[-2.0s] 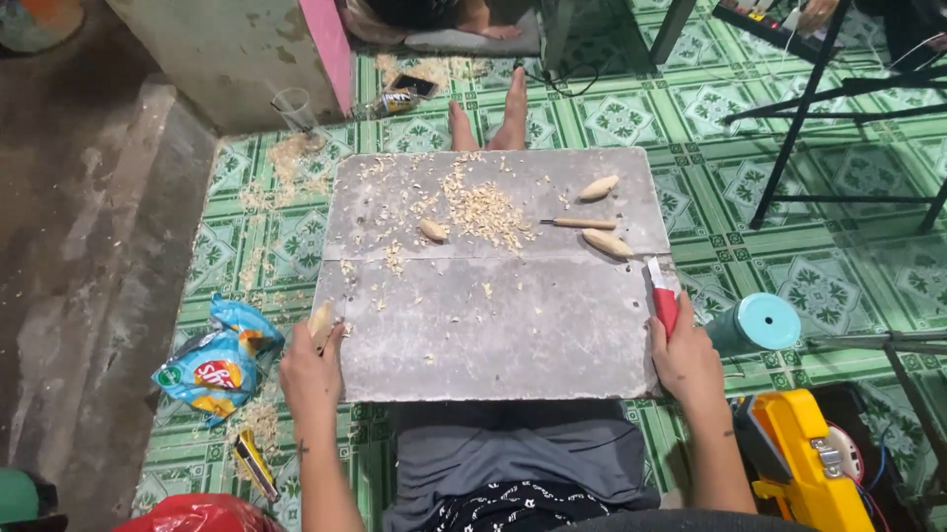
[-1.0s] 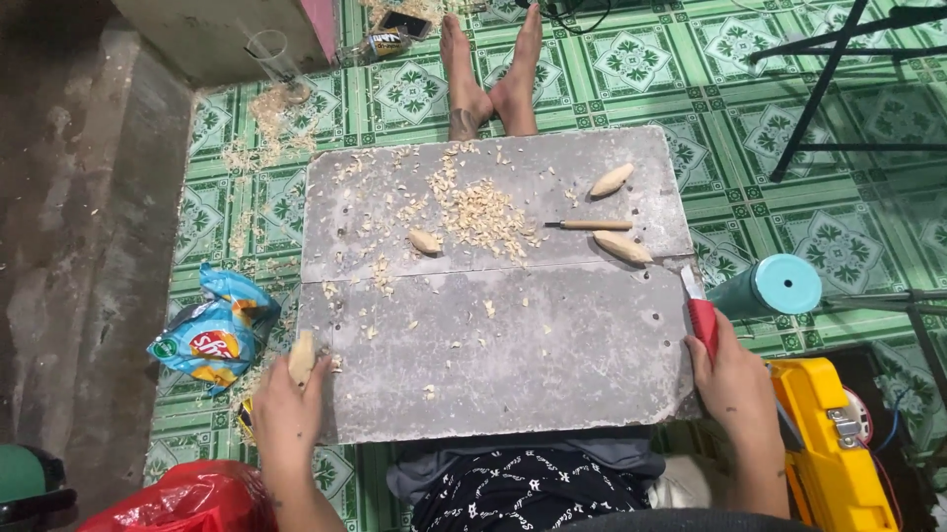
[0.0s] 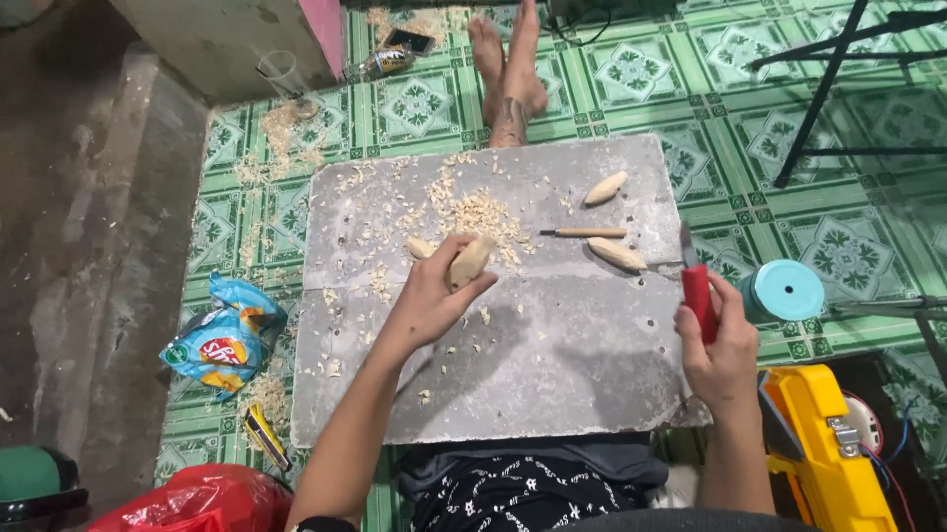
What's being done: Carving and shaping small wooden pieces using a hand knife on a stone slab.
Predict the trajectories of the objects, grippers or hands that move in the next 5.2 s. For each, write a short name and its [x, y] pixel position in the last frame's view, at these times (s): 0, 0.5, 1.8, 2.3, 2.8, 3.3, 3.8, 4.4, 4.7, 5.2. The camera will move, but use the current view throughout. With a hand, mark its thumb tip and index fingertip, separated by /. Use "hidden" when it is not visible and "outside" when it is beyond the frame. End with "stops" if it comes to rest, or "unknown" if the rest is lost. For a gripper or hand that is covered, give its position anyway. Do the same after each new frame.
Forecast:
tapered wooden piece: [469, 263] [463, 245] [474, 260] [470, 261] [467, 262] [464, 259] [469, 262] [473, 261] [492, 270] [497, 274]
red utility knife: [697, 293] [527, 262] [517, 271] [514, 270] [513, 265] [513, 259] [514, 262] [532, 265] [550, 247] [545, 248]
left hand: [494, 282]/[478, 252] [496, 259]/[480, 235] [511, 284]/[490, 275] [508, 279]/[482, 279] [511, 273]/[478, 283] [511, 266]/[477, 277] [496, 261]/[482, 276] [495, 274]/[491, 260] [510, 285]/[502, 270] [513, 288]/[507, 274]
right hand: [679, 308]/[704, 273] [536, 283]/[525, 245] [511, 286]/[505, 257] [509, 285]/[507, 256] [511, 279]/[511, 251] [511, 271]/[514, 243] [505, 278]/[505, 244] [520, 282]/[518, 275] [520, 269]/[524, 253] [523, 263]/[522, 262]

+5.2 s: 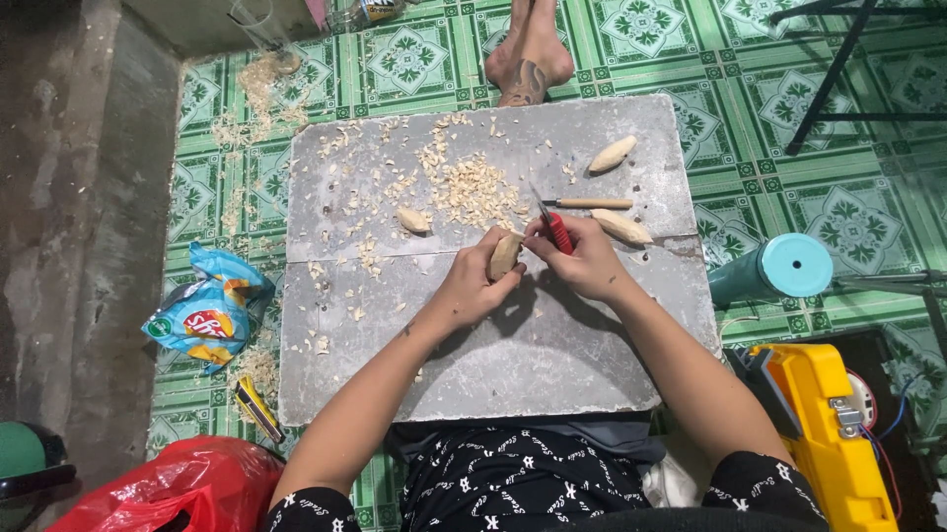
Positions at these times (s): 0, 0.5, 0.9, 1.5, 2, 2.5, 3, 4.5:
tapered wooden piece: [505, 256] [505, 257] [493, 243] [483, 237] stops
left hand: [521, 270]/[515, 255] [519, 273]/[513, 252] [511, 253]/[501, 234] [504, 245]/[498, 233] [503, 252]/[501, 237] [503, 247]/[503, 236] [506, 246]/[502, 235] [504, 245]/[495, 233]
right hand: [532, 244]/[530, 243] [529, 242]/[525, 243] [539, 248]/[540, 240] [546, 219]/[547, 211] [536, 237]/[546, 223] [533, 249]/[535, 223] [533, 245]/[537, 223] [534, 253]/[536, 239]

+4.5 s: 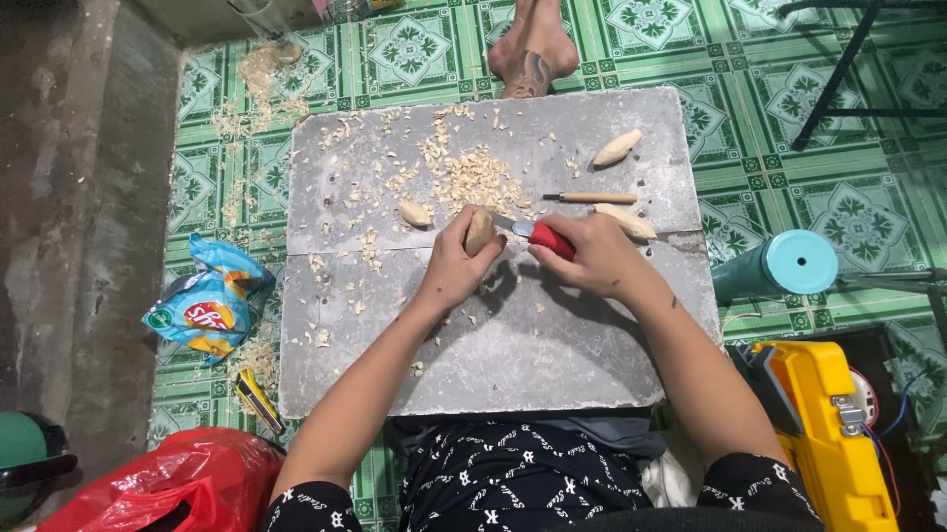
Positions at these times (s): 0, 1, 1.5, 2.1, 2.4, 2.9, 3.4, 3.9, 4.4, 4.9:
left hand: [505, 240]/[497, 228] [505, 244]/[501, 223] [503, 248]/[495, 226] [522, 251]/[491, 245] [521, 247]/[490, 244] [527, 236]/[498, 228] [531, 252]/[497, 251] [526, 245]/[498, 245] [525, 242]/[501, 240] [526, 250]/[507, 236]

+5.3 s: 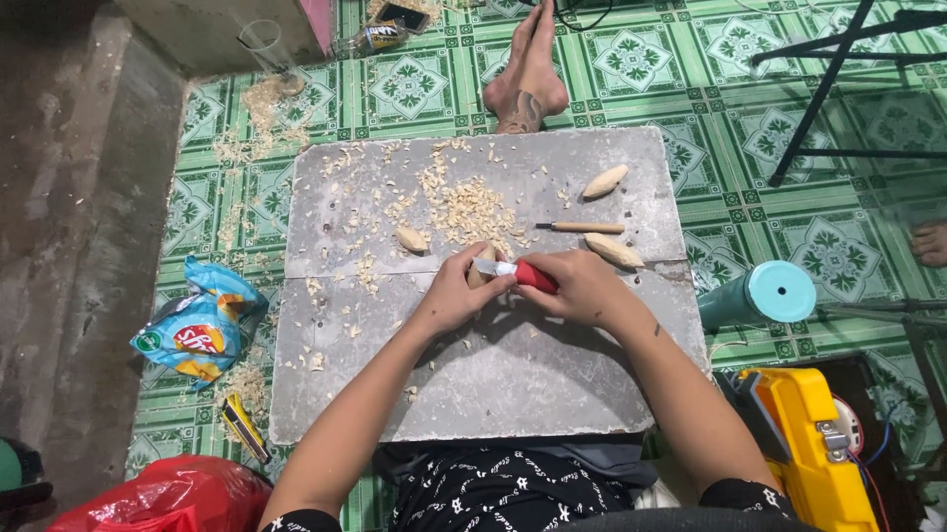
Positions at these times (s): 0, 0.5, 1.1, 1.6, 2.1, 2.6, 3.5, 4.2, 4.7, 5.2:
tapered wooden piece: [481, 266] [481, 267] [484, 275] [480, 276] [477, 276] [475, 273] [475, 276] [486, 287] [472, 286] [466, 291]
red utility knife: [528, 273] [528, 276] [529, 281] [526, 279] [525, 278] [525, 274] [527, 281] [535, 292] [552, 287] [554, 279]
left hand: [513, 285]/[500, 271] [515, 286]/[502, 271] [517, 292]/[497, 284] [517, 289]/[491, 289] [519, 283]/[489, 292] [523, 283]/[488, 289] [519, 285]/[487, 290] [519, 300]/[501, 297] [496, 284]/[490, 293] [478, 288]/[482, 293]
right hand: [524, 289]/[522, 265] [524, 289]/[521, 264] [523, 293]/[521, 268] [519, 292]/[523, 268] [523, 294]/[523, 268] [525, 293]/[526, 265] [522, 292]/[517, 284] [528, 296]/[550, 315] [543, 280]/[546, 310] [547, 273]/[536, 295]

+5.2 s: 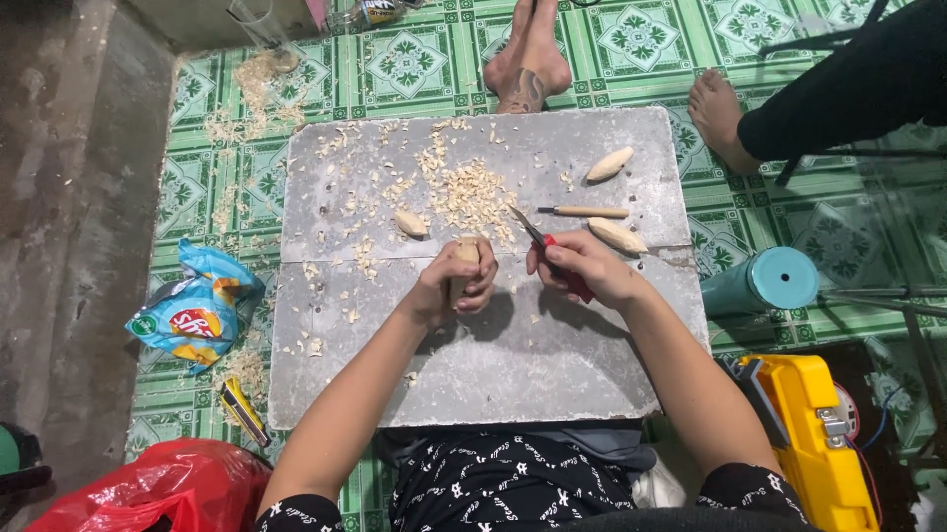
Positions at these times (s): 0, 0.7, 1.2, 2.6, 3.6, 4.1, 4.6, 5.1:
tapered wooden piece: [465, 267] [484, 256] [498, 256] [474, 239] [476, 250] stops
red utility knife: [556, 256] [572, 241] [556, 249] [552, 243] [530, 248] [527, 259] stops
left hand: [477, 264]/[481, 270] [499, 252]/[504, 234] [523, 270]/[511, 241] [501, 240]/[490, 221] [496, 252]/[496, 242] [514, 266]/[496, 259] [518, 268]/[485, 266] [518, 264]/[480, 267]
right hand: [549, 249]/[537, 272] [535, 249]/[539, 240] [524, 249]/[527, 236] [518, 252]/[519, 253] [521, 256]/[515, 233] [516, 269]/[509, 239] [518, 270]/[506, 234] [517, 268]/[506, 231]

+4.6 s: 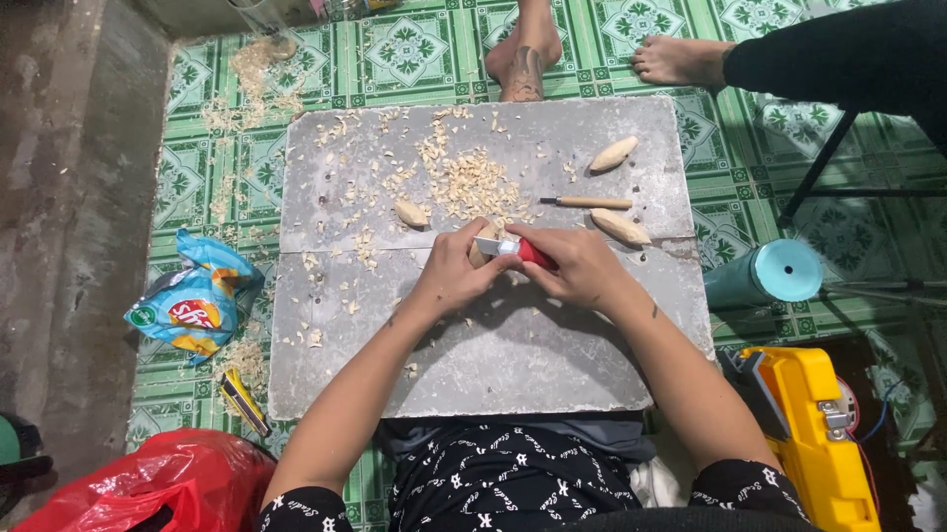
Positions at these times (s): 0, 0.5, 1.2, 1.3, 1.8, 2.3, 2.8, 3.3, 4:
red utility knife: [528, 251] [526, 249] [526, 245] [525, 243] [531, 248] [552, 238] [557, 226] stops
left hand: [522, 262]/[488, 259] [521, 258]/[483, 260] [521, 248]/[481, 256] [525, 253]/[483, 259] [520, 255]/[488, 261] [504, 251]/[498, 245] [518, 256]/[505, 236] stops
right hand: [522, 264]/[509, 227] [520, 262]/[510, 224] [521, 259]/[516, 220] [520, 260]/[513, 222] [525, 252]/[521, 268] [543, 241]/[535, 252] [526, 246]/[525, 234] [522, 246]/[524, 239] [530, 239]/[527, 231]

